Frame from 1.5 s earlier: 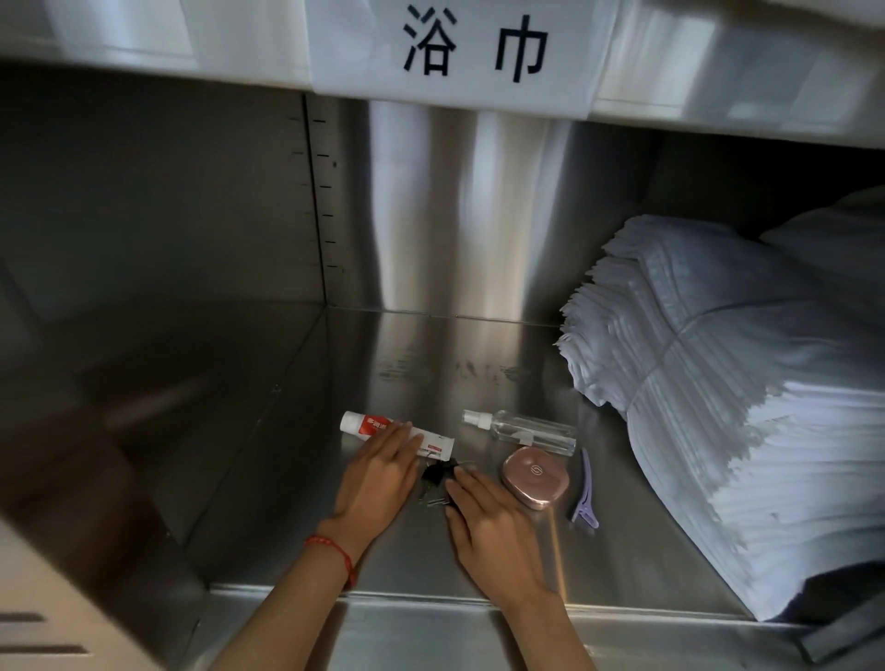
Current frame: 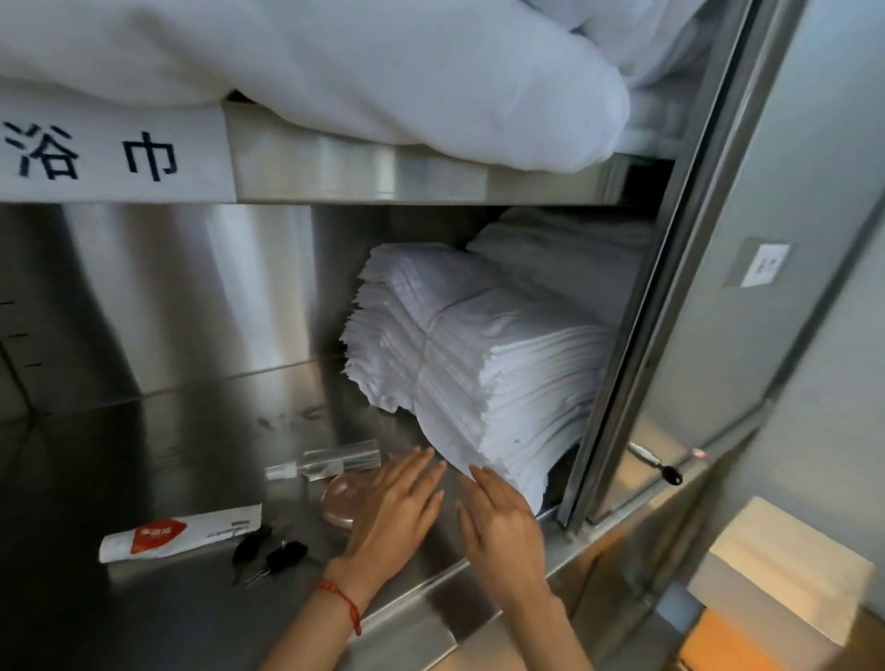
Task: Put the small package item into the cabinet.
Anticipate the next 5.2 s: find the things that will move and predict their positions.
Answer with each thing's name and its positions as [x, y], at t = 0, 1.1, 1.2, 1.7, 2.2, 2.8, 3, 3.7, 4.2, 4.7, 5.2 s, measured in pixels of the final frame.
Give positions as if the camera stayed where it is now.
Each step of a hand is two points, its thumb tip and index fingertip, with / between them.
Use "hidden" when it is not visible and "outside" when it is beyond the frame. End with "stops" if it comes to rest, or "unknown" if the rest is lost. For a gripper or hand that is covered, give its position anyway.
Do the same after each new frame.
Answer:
left hand: [432, 503]/[435, 468] [784, 651]/[807, 609] outside/[863, 639] outside outside unknown
right hand: [462, 517]/[461, 486] outside outside outside unknown

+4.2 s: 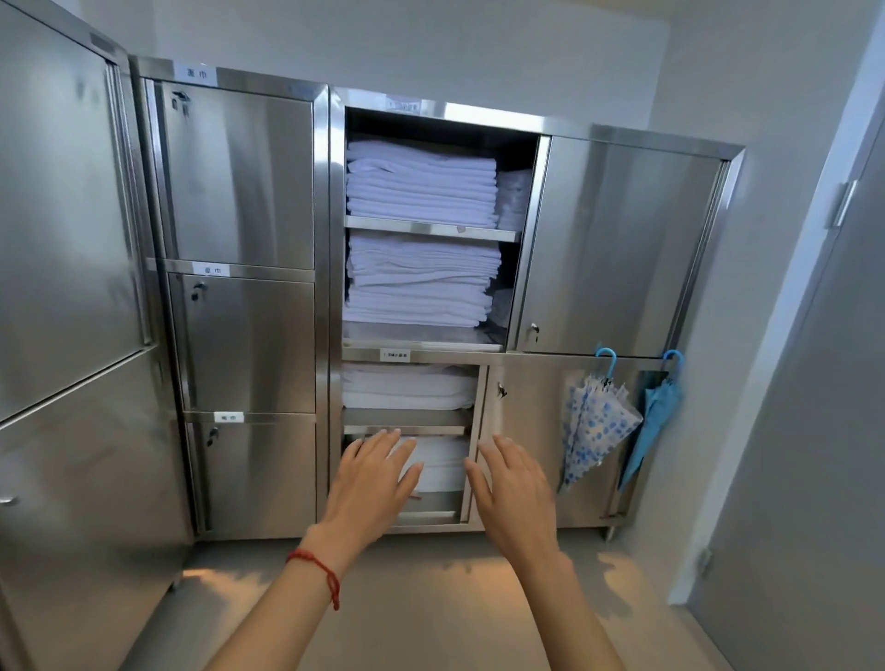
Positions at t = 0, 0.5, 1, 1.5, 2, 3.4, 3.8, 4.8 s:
left hand: [420, 457]/[417, 425] [405, 394]/[405, 372] [431, 378]/[428, 362] [464, 356]/[459, 343] [461, 350]/[456, 338] [436, 370]/[434, 360] [436, 388]/[434, 378] [424, 425]/[417, 438]
right hand: [469, 457]/[476, 435] [438, 393]/[448, 378] [458, 376]/[464, 366] [491, 352]/[494, 343] [483, 347]/[485, 340] [451, 365]/[454, 355] [449, 380]/[450, 374] [430, 432]/[432, 427]

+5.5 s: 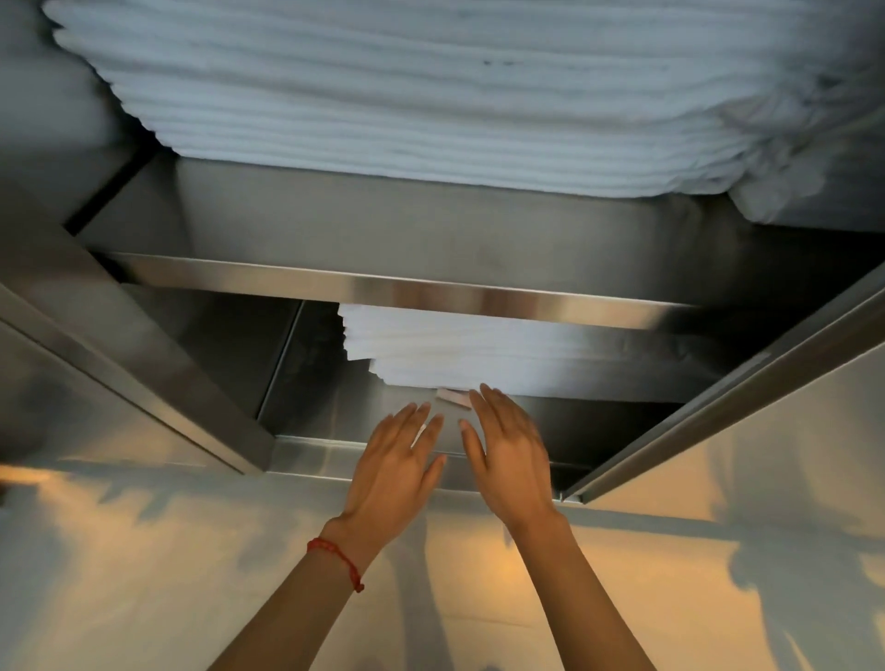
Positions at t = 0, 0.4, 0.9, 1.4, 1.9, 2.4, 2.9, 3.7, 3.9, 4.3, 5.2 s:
small brown and white packet: [402, 446] [402, 446] [402, 446] [408, 436] [407, 441] [406, 439] [407, 440] [409, 442] [409, 442] [411, 446] [414, 464]
pink lip gloss tube: [455, 397] [455, 397] [455, 397] [455, 397] [455, 397] [448, 393] [447, 395] [440, 429] [437, 437] [440, 433] [452, 448]
left hand: [433, 475]/[431, 429] [417, 473]/[417, 436] [417, 468]/[417, 435] [406, 459]/[410, 432] [410, 445]/[412, 433] [409, 445]/[409, 431] [407, 444]/[408, 431] [402, 446]/[407, 430] [400, 453]/[408, 435] [397, 460]/[408, 440] [395, 467]/[413, 455]
right hand: [463, 422]/[474, 397] [453, 430]/[460, 406] [446, 446]/[453, 426] [448, 447]/[453, 429] [446, 425]/[447, 408] [451, 418]/[448, 397] [454, 423]/[449, 400] [453, 453]/[444, 432] [454, 450]/[442, 437] [459, 459]/[447, 434] [482, 463]/[462, 440]

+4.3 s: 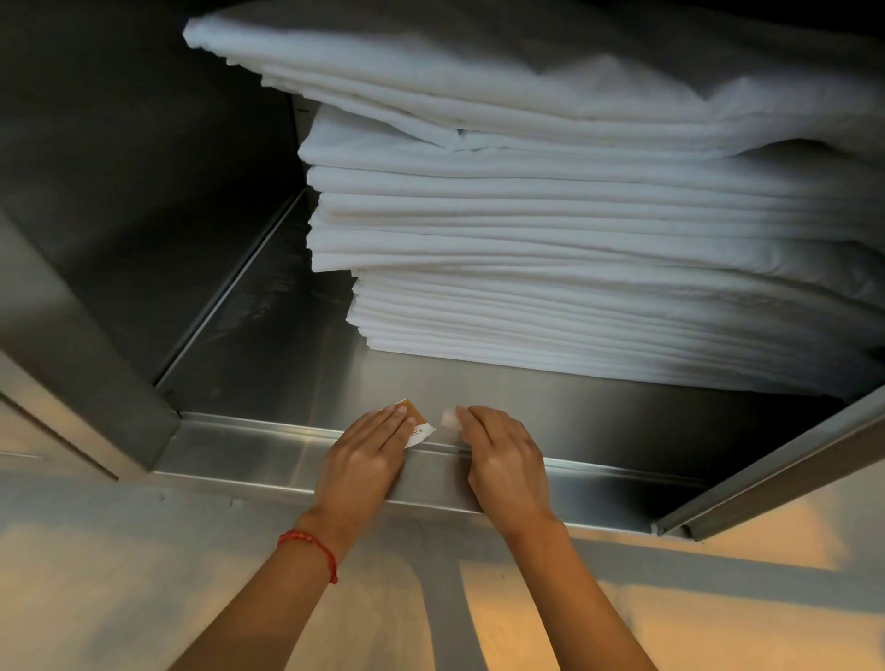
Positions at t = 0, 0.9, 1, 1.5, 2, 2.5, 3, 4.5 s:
small brown and white packet: [412, 422] [435, 421] [435, 418] [461, 226] hidden hidden hidden hidden
pink lip gloss tube: [454, 419] [498, 408] [505, 399] [667, 104] hidden hidden hidden hidden
left hand: [382, 462]/[403, 426] [386, 442]/[423, 415] [379, 470]/[419, 412] [366, 526]/[418, 263] unknown
right hand: [484, 463]/[467, 417] [555, 438]/[518, 393] [572, 438]/[528, 382] [857, 149]/[698, 134] unknown

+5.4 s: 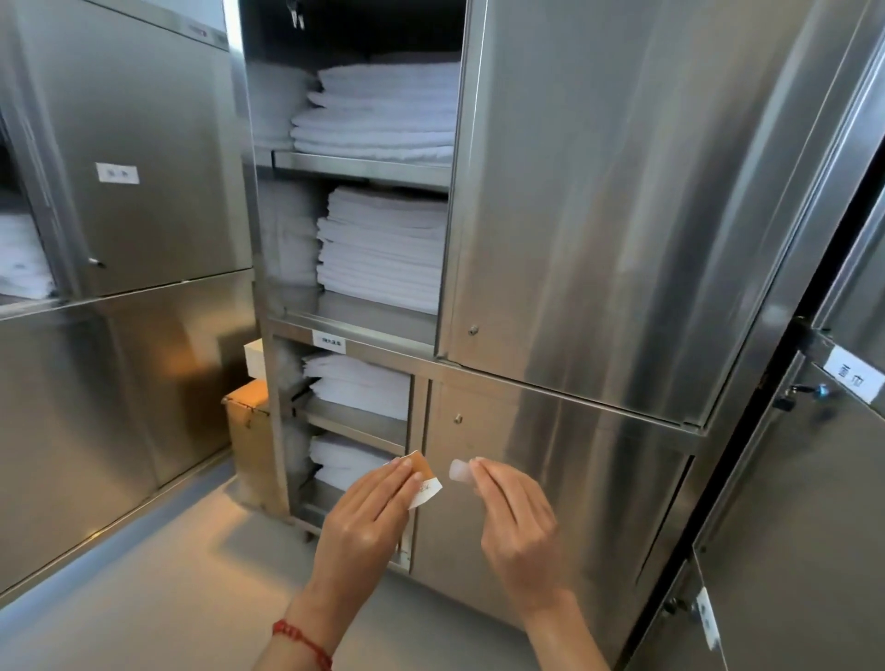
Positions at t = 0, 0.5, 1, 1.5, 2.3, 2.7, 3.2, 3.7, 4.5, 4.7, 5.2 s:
small brown and white packet: [420, 479] [274, 466] [151, 446] [109, 423] outside outside outside outside outside outside outside
pink lip gloss tube: [462, 472] [323, 450] [201, 428] [156, 396] [4, 354] outside outside outside outside outside outside
left hand: [406, 487]/[413, 472] [264, 496]/[269, 462] [127, 456]/[143, 450] [100, 431]/[95, 427] outside outside outside outside outside outside outside
right hand: [483, 479]/[480, 461] [334, 462]/[337, 440] [202, 453]/[209, 418] [166, 397]/[161, 388] [14, 383]/[10, 343] outside outside outside outside outside outside

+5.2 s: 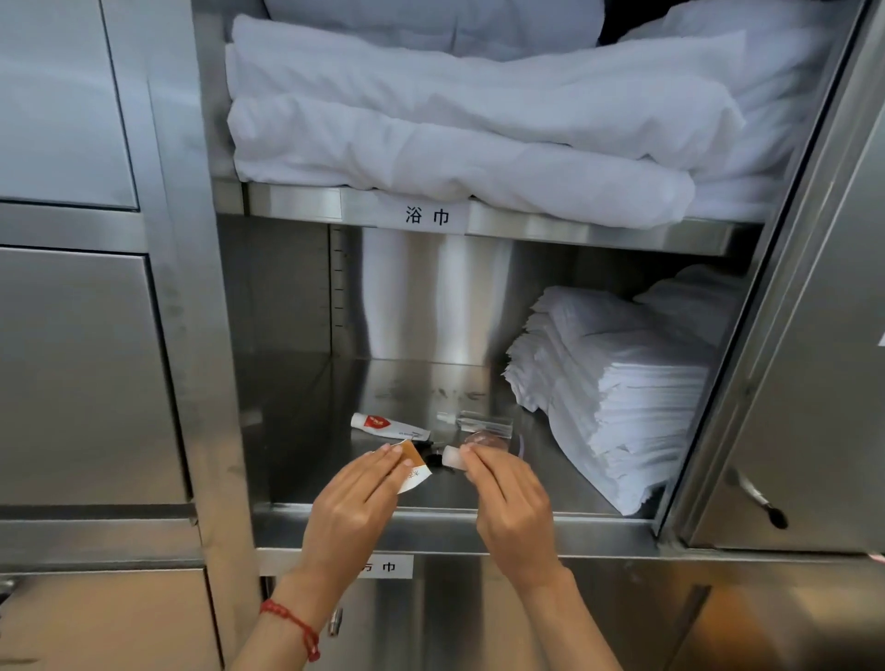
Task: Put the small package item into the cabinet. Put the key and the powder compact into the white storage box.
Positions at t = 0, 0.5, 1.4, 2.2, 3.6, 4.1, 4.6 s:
small brown and white packet: [411, 466] [392, 438] [364, 436] [362, 454] [368, 460] [350, 454] [350, 454]
pink lip gloss tube: [454, 458] [430, 419] [382, 429] [372, 444] [375, 443] [389, 439] [389, 439]
left hand: [395, 500]/[405, 464] [379, 471]/[388, 439] [353, 451]/[358, 437] [359, 494]/[365, 458] [363, 482]/[364, 456] [385, 473]/[390, 448] [438, 481]/[442, 453]
right hand: [482, 463]/[467, 445] [456, 416]/[437, 414] [402, 451]/[389, 424] [386, 473]/[375, 445] [384, 464]/[379, 445] [423, 456]/[420, 434] [479, 456]/[472, 437]

